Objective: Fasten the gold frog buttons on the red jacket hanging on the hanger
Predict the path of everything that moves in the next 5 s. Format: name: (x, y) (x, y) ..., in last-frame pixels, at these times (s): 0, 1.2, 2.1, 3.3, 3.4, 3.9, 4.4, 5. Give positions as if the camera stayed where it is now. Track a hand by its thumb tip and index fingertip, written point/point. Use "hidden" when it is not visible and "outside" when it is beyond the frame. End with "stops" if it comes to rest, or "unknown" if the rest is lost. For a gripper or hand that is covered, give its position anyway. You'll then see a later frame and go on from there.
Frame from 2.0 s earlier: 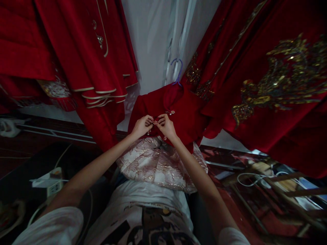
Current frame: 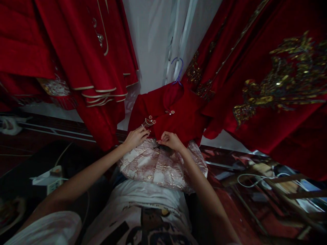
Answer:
right hand: (158, 143)/(162, 140) (154, 135)/(156, 136) (154, 136)/(156, 137) (151, 135)/(154, 135) (151, 134)/(154, 135) (153, 136)/(154, 134) (161, 133)/(160, 132) (153, 139)/(156, 139)

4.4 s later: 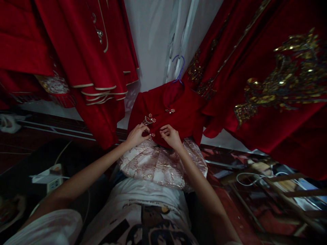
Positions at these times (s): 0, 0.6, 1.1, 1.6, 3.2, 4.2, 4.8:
red jacket with gold frog buttons: (168, 116) (169, 115) (169, 115) (170, 115) (175, 122) (171, 102) (144, 122)
pale pink brocade dress: (160, 164) (160, 164) (160, 164) (160, 164) (160, 164) (166, 151) (166, 151)
left hand: (150, 136)/(150, 133) (153, 135)/(151, 135) (155, 119)/(155, 120) (156, 118)/(155, 120) (173, 109)/(173, 109) (154, 98)/(152, 97) (146, 95)/(148, 96)
right hand: (162, 132)/(161, 130) (154, 138)/(157, 137) (164, 139)/(167, 139) (166, 139)/(168, 137) (179, 117)/(179, 114) (201, 95)/(205, 106) (214, 100)/(212, 100)

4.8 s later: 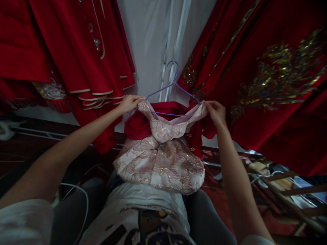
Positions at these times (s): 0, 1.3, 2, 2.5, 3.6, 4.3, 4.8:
red jacket with gold frog buttons: (165, 110) (165, 110) (165, 110) (165, 110) (165, 110) (165, 110) (138, 125)
left hand: (142, 99)/(144, 100) (159, 120)/(159, 122) (162, 122)/(162, 124) (139, 100)/(139, 104) (132, 102)/(133, 105) (146, 93)/(147, 98) (144, 112)/(142, 111)
right hand: (206, 102)/(205, 102) (215, 115)/(215, 116) (207, 102)/(206, 104) (197, 97)/(196, 99) stops

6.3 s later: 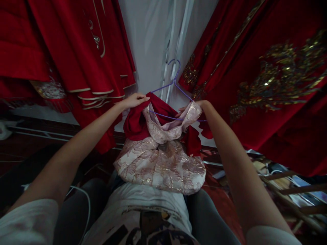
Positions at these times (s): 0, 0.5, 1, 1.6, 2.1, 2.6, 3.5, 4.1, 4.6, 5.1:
red jacket with gold frog buttons: (159, 109) (166, 106) (166, 106) (167, 108) (170, 116) (172, 118) (172, 121) (172, 121) (172, 121) (170, 115)
left hand: (150, 99)/(147, 104) (149, 97)/(146, 103) (148, 98)/(145, 104) (145, 92)/(142, 101) (171, 109)/(167, 110) (169, 115)/(169, 110) (171, 116)/(170, 114) (172, 118)/(171, 115) (173, 118)/(174, 117) (167, 120)/(169, 120)

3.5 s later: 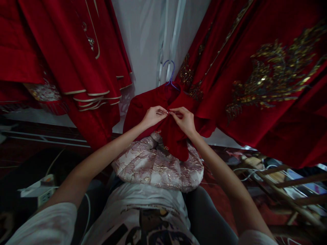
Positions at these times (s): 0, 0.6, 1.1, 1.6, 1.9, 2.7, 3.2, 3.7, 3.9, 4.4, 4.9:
red jacket with gold frog buttons: (168, 120) (167, 120) (168, 120) (166, 114) (166, 115) (163, 116) (163, 117) (164, 114) (164, 114) (164, 114) (163, 117)
left hand: (167, 115)/(166, 113) (168, 117)/(167, 114) (169, 117)/(170, 116) (164, 119)/(166, 119) (163, 117)/(166, 121) (153, 125)/(153, 123) (149, 123)/(147, 121) (149, 119)/(149, 120) (150, 122)/(149, 121) (150, 123)/(149, 122) (143, 135)/(140, 131)
right hand: (172, 113)/(170, 110) (170, 114)/(169, 109) (170, 116)/(171, 110) (172, 128)/(171, 114) (172, 125)/(173, 120) (155, 133)/(159, 129) (153, 136)/(161, 130) (150, 119)/(154, 121) (150, 120)/(154, 121) (151, 119)/(153, 121) (164, 129)/(163, 129)

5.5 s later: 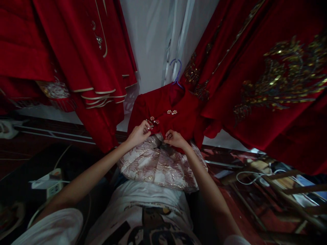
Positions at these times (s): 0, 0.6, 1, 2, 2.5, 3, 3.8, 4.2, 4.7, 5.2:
red jacket with gold frog buttons: (169, 116) (169, 117) (168, 117) (168, 116) (169, 117) (168, 118) (169, 118) (169, 119) (170, 120) (171, 123)
left hand: (150, 133)/(150, 130) (153, 138)/(153, 135) (155, 137)/(153, 135) (153, 137)/(152, 134) (154, 137)/(152, 136) (155, 122)/(155, 123) (156, 123)/(157, 122) (164, 120)/(165, 120) (174, 117)/(175, 116) (173, 115)/(174, 115)
right hand: (165, 141)/(166, 137) (154, 137)/(159, 132) (156, 135)/(157, 134) (160, 139)/(163, 133) (156, 139)/(158, 136) (164, 147)/(164, 142) (166, 146)/(166, 142) (169, 151)/(167, 147) (168, 150)/(167, 146) (177, 115)/(178, 111)

